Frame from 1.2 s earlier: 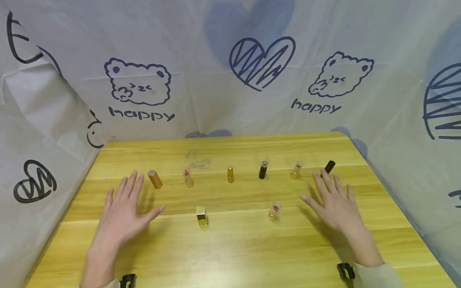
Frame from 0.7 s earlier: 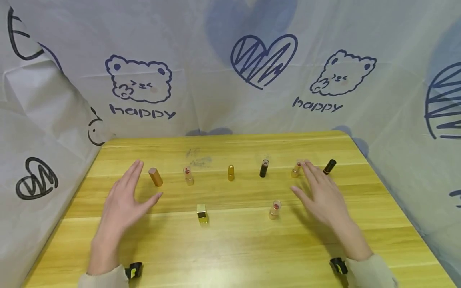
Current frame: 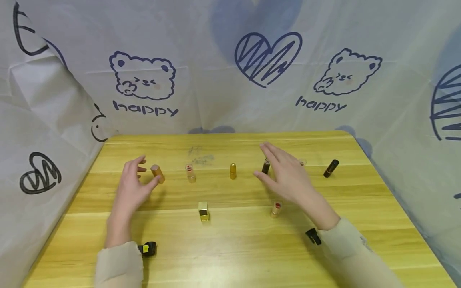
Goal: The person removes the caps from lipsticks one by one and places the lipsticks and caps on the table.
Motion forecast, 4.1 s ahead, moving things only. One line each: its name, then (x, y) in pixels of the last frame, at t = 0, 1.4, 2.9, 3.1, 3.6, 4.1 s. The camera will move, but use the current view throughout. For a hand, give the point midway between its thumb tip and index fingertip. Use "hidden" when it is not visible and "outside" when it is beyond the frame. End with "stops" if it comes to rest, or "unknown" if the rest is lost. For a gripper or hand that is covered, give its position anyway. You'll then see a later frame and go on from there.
rose-gold lipstick body: (161, 178) (161, 177) (164, 166) stops
rose-gold lipstick cap: (156, 170) (159, 171) (168, 159) stops
left hand: (155, 166) (164, 172) (171, 161) stops
right hand: (254, 157) (182, 151) (169, 155) stops

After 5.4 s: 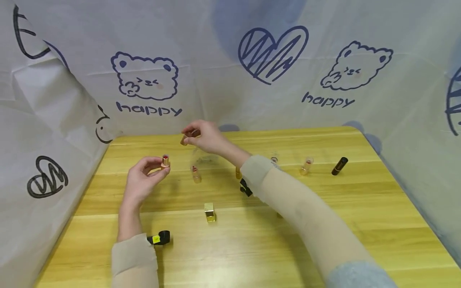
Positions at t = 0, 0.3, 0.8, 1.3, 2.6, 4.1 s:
rose-gold lipstick body: (166, 162) (165, 165) (168, 170) (171, 177) (173, 178) hidden
rose-gold lipstick cap: (185, 140) (182, 145) (181, 154) (181, 162) stops
left hand: (169, 165) (169, 167) (170, 172) (175, 176) (175, 175) (191, 157)
right hand: (184, 138) (181, 144) (181, 150) (181, 158) (179, 160) (199, 140)

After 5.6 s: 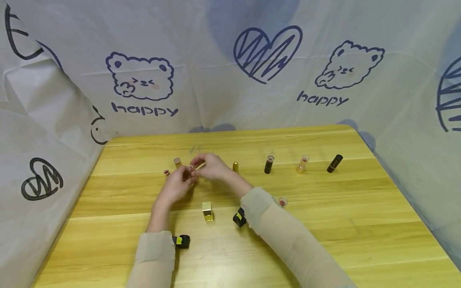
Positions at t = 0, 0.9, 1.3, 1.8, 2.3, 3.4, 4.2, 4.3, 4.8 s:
red lipstick in pale gold tube: (194, 175) (195, 168) (195, 163) (196, 161) (197, 161) (196, 159) (193, 171) (193, 172) (193, 177)
clear lipstick cap: (192, 168) (196, 160) (198, 155) (200, 154) (201, 153) (203, 147) (199, 153) (199, 155) (198, 161)
left hand: (195, 174) (195, 166) (195, 162) (196, 161) (196, 161) (196, 162) (193, 173) (193, 175) (193, 179)
right hand: (192, 167) (195, 155) (199, 149) (200, 149) (201, 147) (205, 138) (198, 146) (198, 147) (198, 155)

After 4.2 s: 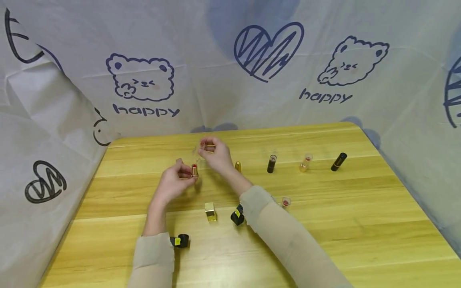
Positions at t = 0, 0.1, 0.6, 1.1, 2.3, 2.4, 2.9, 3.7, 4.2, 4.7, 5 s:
red lipstick in pale gold tube: (194, 171) (195, 173) (195, 177) (196, 181) (197, 182) stops
clear lipstick cap: (201, 153) (201, 155) (200, 162) stops
left hand: (195, 174) (195, 175) (195, 180) (195, 182) (196, 181) (197, 181) (198, 174) (202, 158) (216, 156) (228, 157) (232, 160)
right hand: (200, 146) (200, 148) (199, 155) (199, 158) (199, 160) (199, 160) (199, 153) (210, 134) (231, 139) (240, 158) (241, 160)

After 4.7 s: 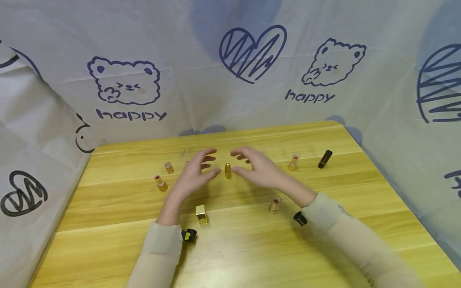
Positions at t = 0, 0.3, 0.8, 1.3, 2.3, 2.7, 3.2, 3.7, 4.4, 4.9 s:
gold lipstick body: (228, 175) (228, 175) (228, 175) (228, 175) (230, 177) (229, 176) (227, 168) (225, 160) stops
rounded gold lipstick cap: (228, 167) (228, 167) (228, 167) (228, 167) (230, 170) (230, 168) (229, 160) (228, 151) (229, 148) (236, 137)
left hand: (218, 159) (221, 161) (224, 168) (226, 170) (228, 172) (228, 173) (226, 167) (224, 160) (223, 159) (219, 162)
right hand: (230, 159) (230, 161) (228, 160) (227, 162) (228, 168) (229, 164) (228, 157) (228, 149) (227, 147) (234, 138)

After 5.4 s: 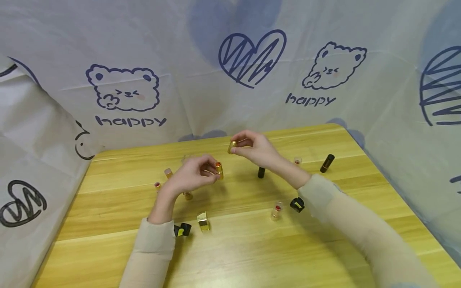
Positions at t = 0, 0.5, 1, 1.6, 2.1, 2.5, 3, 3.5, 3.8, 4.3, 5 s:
gold lipstick body: (220, 171) (221, 185) (219, 191) stops
rounded gold lipstick cap: (232, 147) (221, 160) (217, 167) (218, 173) stops
left hand: (218, 173) (219, 184) (216, 190) (217, 191) (216, 191) (216, 190) (219, 174) (230, 157) (243, 150) (255, 157) (258, 168)
right hand: (229, 146) (219, 159) (217, 166) (218, 170) (219, 170) (217, 169) (216, 152) (243, 140) (263, 138) (266, 146) (262, 152)

